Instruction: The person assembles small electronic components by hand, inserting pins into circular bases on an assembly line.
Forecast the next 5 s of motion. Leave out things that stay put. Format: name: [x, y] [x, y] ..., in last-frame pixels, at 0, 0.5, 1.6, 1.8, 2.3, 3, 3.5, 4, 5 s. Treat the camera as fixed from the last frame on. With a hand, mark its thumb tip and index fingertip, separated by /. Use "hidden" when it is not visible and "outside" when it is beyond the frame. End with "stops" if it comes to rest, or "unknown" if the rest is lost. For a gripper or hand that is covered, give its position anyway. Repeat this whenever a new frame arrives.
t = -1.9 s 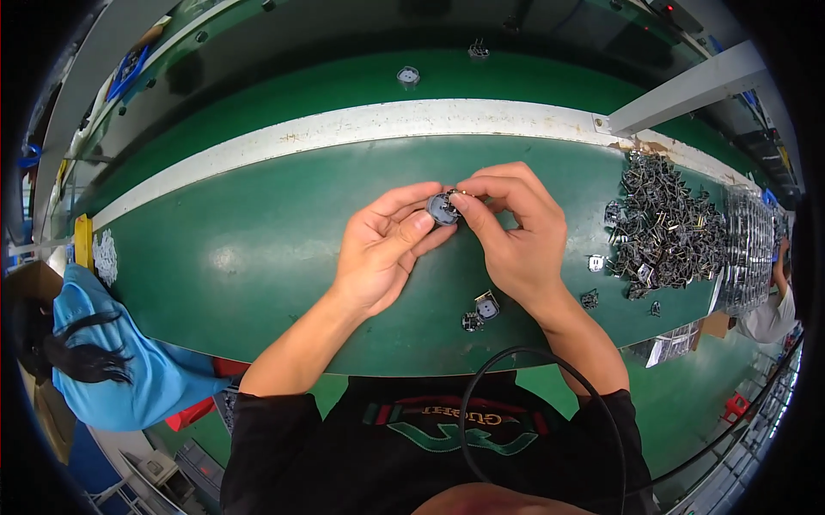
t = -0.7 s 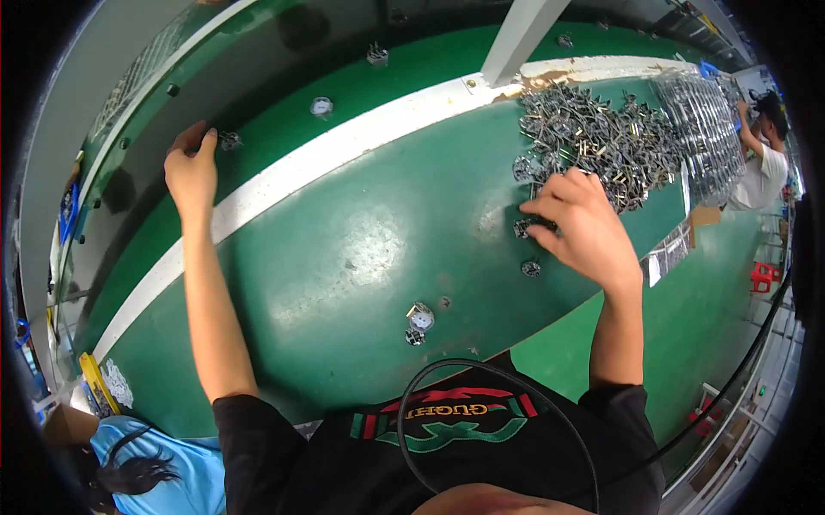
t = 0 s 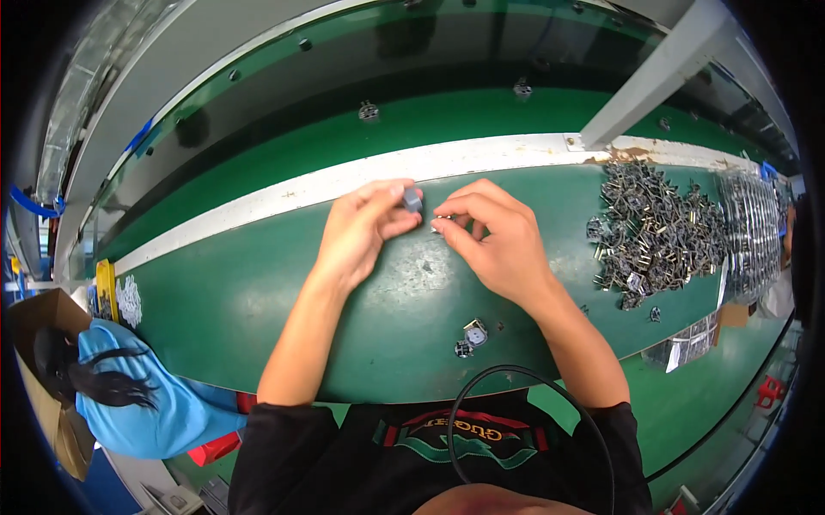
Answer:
round grey plastic base: [411, 198] [435, 244] [328, 131] [366, 141] stops
black insert with metal pins: [438, 225] [416, 242] [331, 132] [366, 139] stops
round grey plastic base: [476, 335] [476, 335] [476, 335] [474, 327] [432, 251] [409, 248] [413, 257] [410, 226] [385, 115]
black insert with metal pins: [474, 326] [474, 326] [474, 326] [470, 319] [445, 250] [417, 262] [414, 258] [412, 226] [385, 111]
left hand: [400, 185]/[410, 182] [401, 237]/[419, 222] [318, 127]/[312, 121] [366, 188]/[360, 170] [431, 262]/[430, 232] [394, 251]/[412, 226] [423, 281]/[419, 236] [392, 227]/[395, 208] [275, 85]/[271, 74]
right hand: [445, 227]/[450, 216] [436, 240]/[434, 232] [492, 320]/[474, 300] [488, 331]/[475, 311] [444, 259]/[446, 243] [431, 254]/[429, 241] [430, 256]/[431, 247] [464, 277]/[442, 251] [511, 296]/[526, 290]

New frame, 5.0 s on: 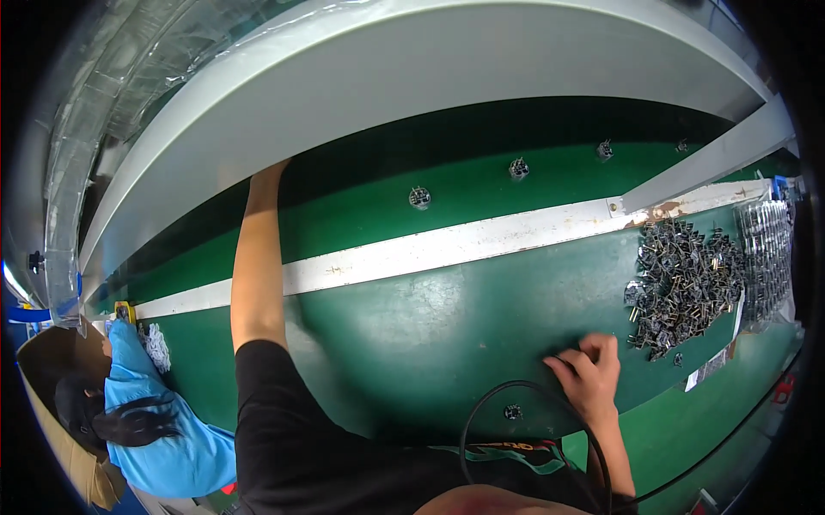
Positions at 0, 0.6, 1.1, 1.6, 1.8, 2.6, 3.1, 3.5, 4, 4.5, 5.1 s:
round grey plastic base: hidden [436, 286] [475, 291] [467, 301] [451, 288] [443, 134] stops
black insert with metal pins: hidden [510, 280] [485, 303] [471, 308] [456, 293] [443, 131] stops
round grey plastic base: hidden hidden hidden hidden hidden [256, 121] [269, 172] [444, 328] [466, 354] [490, 334] [613, 222]
black insert with metal pins: [513, 413] [513, 413] [513, 413] [513, 413] [513, 413] [500, 330] [487, 340] [471, 345] [465, 381] [495, 337] [614, 220]
left hand: [286, 126]/[279, 113] [420, 307]/[439, 283] [461, 326]/[471, 300] [459, 333]/[464, 308] [446, 321]/[443, 298] [282, 132]/[272, 122] [281, 169]/[275, 158] [424, 304]/[441, 285] [460, 336]/[464, 305] [431, 295]/[429, 273] [348, 173]/[345, 160]
right hand: [550, 360]/[565, 355] [520, 303]/[507, 275] [498, 321]/[493, 315] [491, 325]/[478, 314] [495, 330]/[469, 316] [506, 344]/[497, 339] [494, 338]/[488, 331] [485, 318]/[484, 308] [485, 324]/[485, 320] [492, 336]/[472, 307] [730, 322]/[732, 313]

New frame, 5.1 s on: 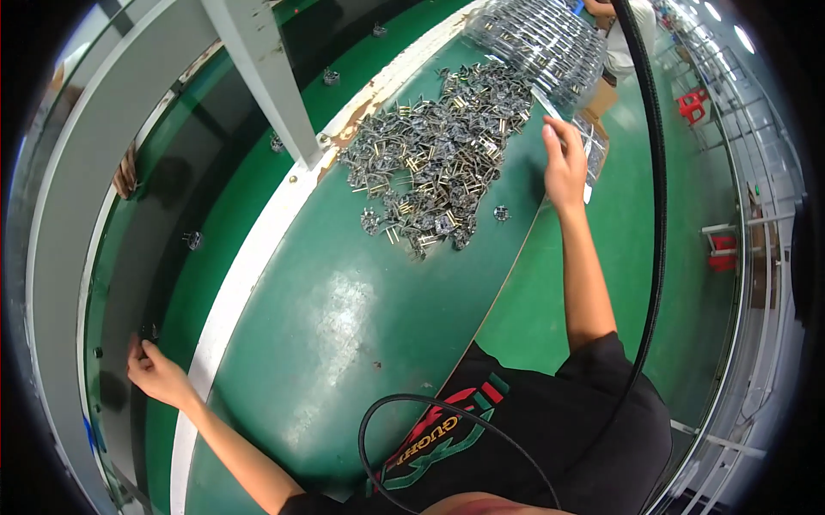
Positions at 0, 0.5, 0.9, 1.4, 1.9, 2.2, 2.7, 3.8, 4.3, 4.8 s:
pile of metal-pinned inserts: [434, 154] [434, 154] [434, 173] [338, 333] [331, 368] [461, 124] [407, 253] [370, 297] [365, 298] [367, 305]
left hand: [150, 338]/[143, 330] [389, 145]/[359, 110] [420, 160]/[397, 130] [329, 308]/[313, 262] [337, 280]/[309, 221] [422, 126]/[386, 91] [416, 237]/[393, 190] [275, 488]/[261, 476] [272, 486]/[259, 476] [267, 398]/[224, 365]
right hand: [544, 128]/[543, 118] [531, 145]/[537, 128] [454, 167]/[456, 138] [346, 328]/[346, 272] [519, 144]/[541, 110] [517, 85]/[523, 73] [438, 178]/[436, 143] [474, 73]/[472, 50] [391, 161]/[364, 137] [404, 121]/[376, 102]

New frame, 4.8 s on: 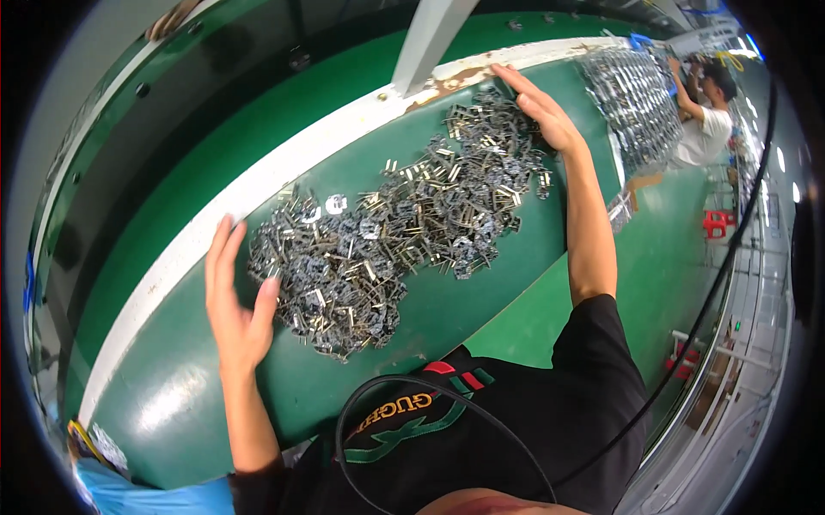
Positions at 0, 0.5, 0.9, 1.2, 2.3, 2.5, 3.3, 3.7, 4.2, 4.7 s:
pile of metal-pinned inserts: [393, 238] [393, 251] [371, 260] [369, 270] stops
round grey plastic base: hidden hidden hidden hidden hidden hidden [221, 241] [247, 285] [250, 276] [199, 185]
black insert with metal pins: hidden hidden hidden hidden hidden hidden [350, 177] [281, 248] [281, 257] [212, 175]
left hand: [276, 277]/[244, 224] [321, 248]/[295, 186] [280, 262]/[267, 214] [275, 260]/[268, 211] [175, 173]/[166, 156] [138, 135]/[133, 121] [227, 241]/[226, 210] [275, 280]/[253, 238] [289, 280]/[261, 238] [208, 180]/[205, 168]
right hand: [523, 100]/[501, 72] [436, 171]/[408, 131] [506, 140]/[490, 113] [541, 150]/[545, 123] [380, 179]/[361, 161] [388, 184]/[379, 172] [360, 179]/[352, 167] [286, 246]/[282, 234] [285, 251]/[276, 243] [359, 152]/[328, 134]

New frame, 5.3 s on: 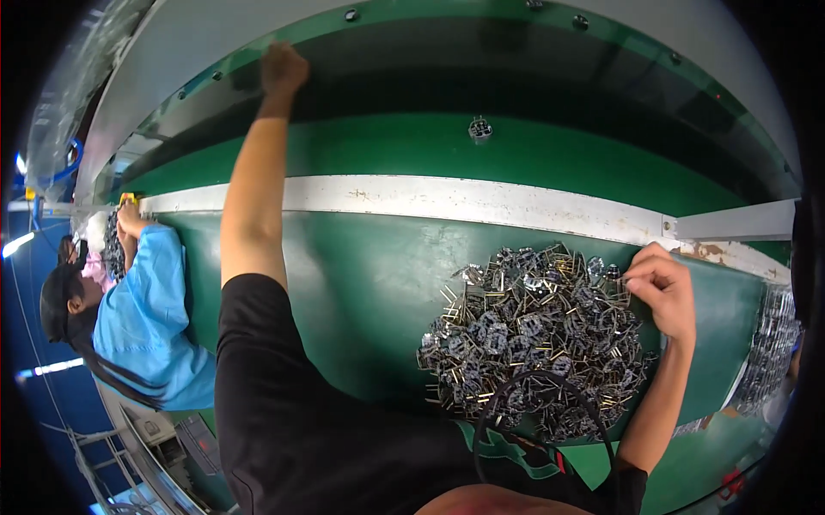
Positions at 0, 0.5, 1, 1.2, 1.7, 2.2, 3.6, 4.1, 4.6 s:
round grey plastic base: hidden hidden [268, 149] [397, 191] [532, 315] [522, 318] [455, 123] stops
black insert with metal pins: hidden [641, 288] [643, 267] [619, 277] [546, 285] [526, 304] [456, 119] stops
black insert with metal pins: hidden hidden hidden hidden hidden hidden hidden [649, 250] [650, 271]
left hand: [305, 57]/[298, 44] [291, 73]/[286, 67] [283, 143]/[276, 132] [398, 197]/[396, 161] [528, 334]/[534, 280] [526, 336]/[508, 301] [278, 55]/[266, 46] [300, 62]/[297, 57] [485, 275]/[488, 229]
right hand: [627, 285]/[629, 280] [647, 274]/[638, 265] [644, 290]/[640, 278] [627, 287]/[628, 279] [554, 310]/[565, 306] [541, 319]/[552, 320] [624, 290]/[622, 284] [645, 260]/[641, 237] [638, 275]/[641, 253]

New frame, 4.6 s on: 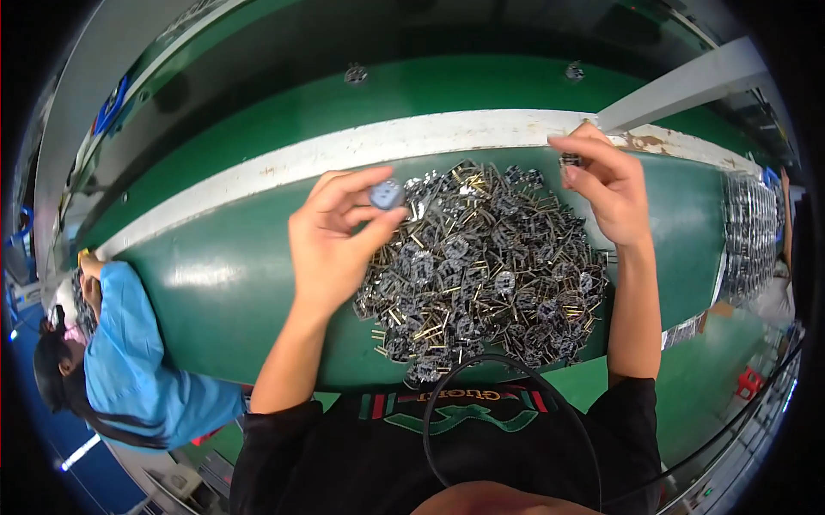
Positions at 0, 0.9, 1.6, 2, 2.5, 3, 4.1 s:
round grey plastic base: [385, 194] [449, 228] [466, 234] [405, 158] [364, 111] [332, 75] [332, 75]
black insert with metal pins: [570, 161] [472, 217] [471, 233] [408, 158] [365, 109] [332, 73] [332, 73]
black insert with metal pins: hidden hidden hidden hidden hidden [474, 169] [474, 241]
left hand: [395, 211]/[386, 165] [440, 234]/[452, 189] [445, 242]/[454, 198] [375, 161]/[376, 141] [273, 84]/[270, 77] [156, 166]/[154, 159] [463, 264]/[458, 212]
right hand: [564, 172]/[558, 148] [480, 217]/[487, 201] [487, 232]/[484, 212] [540, 200]/[526, 163] [545, 193]/[539, 178] [531, 193]/[527, 186] [471, 237]/[468, 227]

